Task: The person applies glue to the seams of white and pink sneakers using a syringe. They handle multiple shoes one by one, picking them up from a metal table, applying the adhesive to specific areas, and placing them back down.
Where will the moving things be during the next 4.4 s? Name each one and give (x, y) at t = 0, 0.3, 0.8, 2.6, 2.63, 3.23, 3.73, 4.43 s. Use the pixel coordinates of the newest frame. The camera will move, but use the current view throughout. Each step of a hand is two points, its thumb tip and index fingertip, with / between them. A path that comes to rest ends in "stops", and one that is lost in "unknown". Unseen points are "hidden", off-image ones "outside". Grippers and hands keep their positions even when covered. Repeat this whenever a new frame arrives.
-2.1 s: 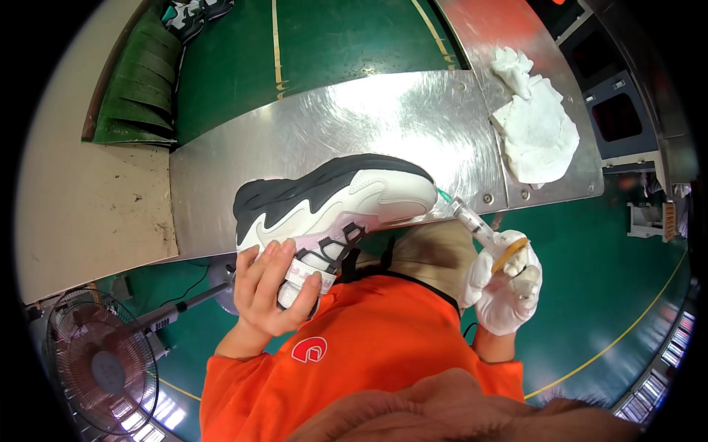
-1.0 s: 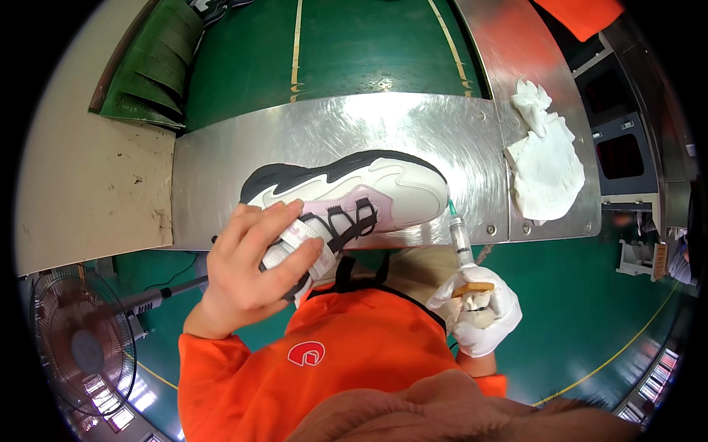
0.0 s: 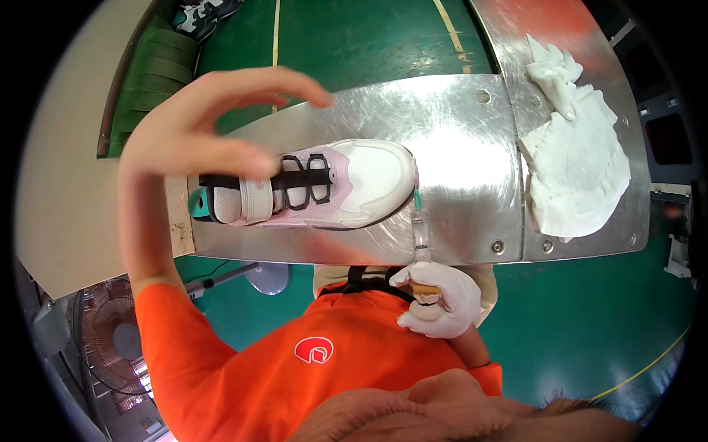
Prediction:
white and pink sneaker: (310, 186) (298, 194) (244, 256) (311, 185) (312, 185) stops
glue syringe with green tip: (420, 239) (419, 239) (446, 264) (373, 182) (371, 183) (463, 145) (329, 58) (307, 49)
left hand: (267, 198)/(312, 112) (392, 185)/(408, 158) (301, 250)/(341, 152) (218, 119)/(246, 99) (218, 119)/(246, 99) (222, 117)/(245, 99) (219, 122)/(241, 103) (225, 122)/(245, 105)
right hand: (392, 320)/(406, 277) (399, 319)/(414, 271) (475, 399)/(466, 314) (427, 283)/(421, 182) (428, 287)/(421, 185) (531, 299)/(514, 196) (346, 166)/(361, 71) (312, 142)/(323, 67)

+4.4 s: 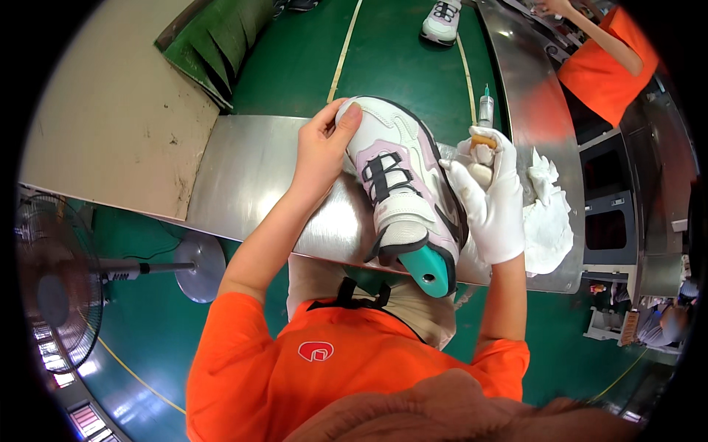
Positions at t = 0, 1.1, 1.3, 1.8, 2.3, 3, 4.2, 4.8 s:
glue syringe with green tip: (485, 119) (527, 150) (534, 206) (520, 239) (473, 173) (469, 172) (495, 191) (521, 148)
right hand: (455, 167)/(480, 132) (488, 185)/(516, 155) (508, 222)/(530, 202) (531, 272)/(526, 237) (500, 228)/(478, 185) (504, 228)/(492, 163) (525, 246)/(517, 195) (496, 205)/(524, 142)

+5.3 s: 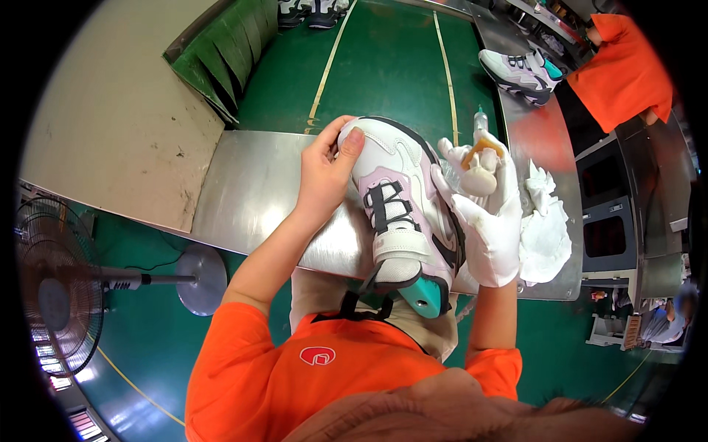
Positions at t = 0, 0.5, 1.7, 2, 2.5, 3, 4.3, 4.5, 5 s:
white and pink sneaker: (405, 210) (406, 208) (399, 211) (390, 213) (395, 35) (425, 32) stops
white and pink sneaker: (521, 75) (521, 75) (521, 75) (521, 75) (521, 75) (521, 75) (521, 75) (521, 75) (362, 249)
glue syringe with green tip: (481, 135) (530, 144) (561, 213) (539, 254) (532, 259) (528, 270) (517, 259) (545, 264) (512, 266)
left hand: (360, 132)/(360, 121) (360, 129)/(361, 118) (350, 127)/(356, 122) (348, 125)/(363, 126) outside (419, 44)/(421, 65) (448, 316)/(459, 309) (439, 208)/(476, 165) (337, 279)/(345, 283)
right hand: (452, 201)/(481, 134) (486, 173)/(522, 138) (529, 217)/(555, 207) (512, 254)/(538, 248) (505, 265)/(530, 259) (496, 283)/(521, 273) (500, 276)/(514, 262) (522, 277)/(537, 261) (553, 296)/(524, 268)

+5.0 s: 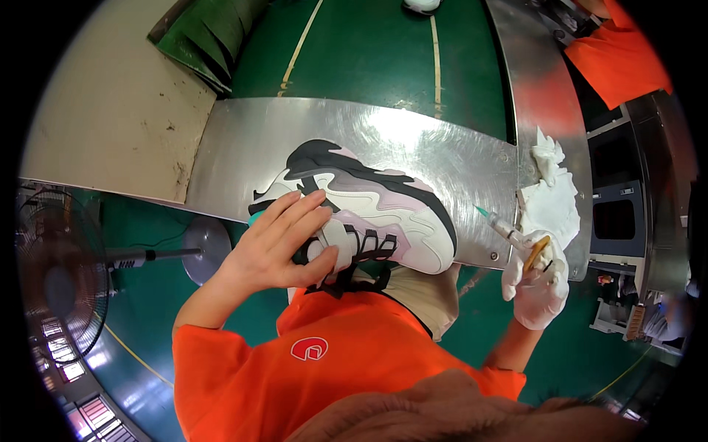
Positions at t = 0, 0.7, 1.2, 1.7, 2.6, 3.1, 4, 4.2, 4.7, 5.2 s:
white and pink sneaker: (360, 215) (363, 220) (372, 219) (364, 222) (362, 223) (350, 221) (339, 209) (341, 209) (348, 207) (357, 186)
glue syringe with green tip: (511, 234) (431, 193) (418, 190) (415, 190) (468, 216) (484, 236) (496, 258) (496, 261) (489, 265) (465, 250)
left hand: (321, 243)/(327, 246) (330, 244)/(333, 245) (331, 245)/(340, 245) (327, 243)/(338, 248) (331, 238)/(337, 241) (328, 234)/(333, 237) (344, 251)/(350, 247) (343, 249)/(354, 247) (345, 246)/(358, 233) (352, 204)/(376, 152)
right hand: (556, 272)/(525, 237) (496, 230)/(452, 196) (488, 217)/(441, 191) (472, 218)/(440, 194) (516, 252)/(487, 226) (532, 275)/(498, 245) (529, 302)/(498, 267) (529, 306)/(499, 270) (491, 320)/(484, 277) (437, 311)/(456, 271)

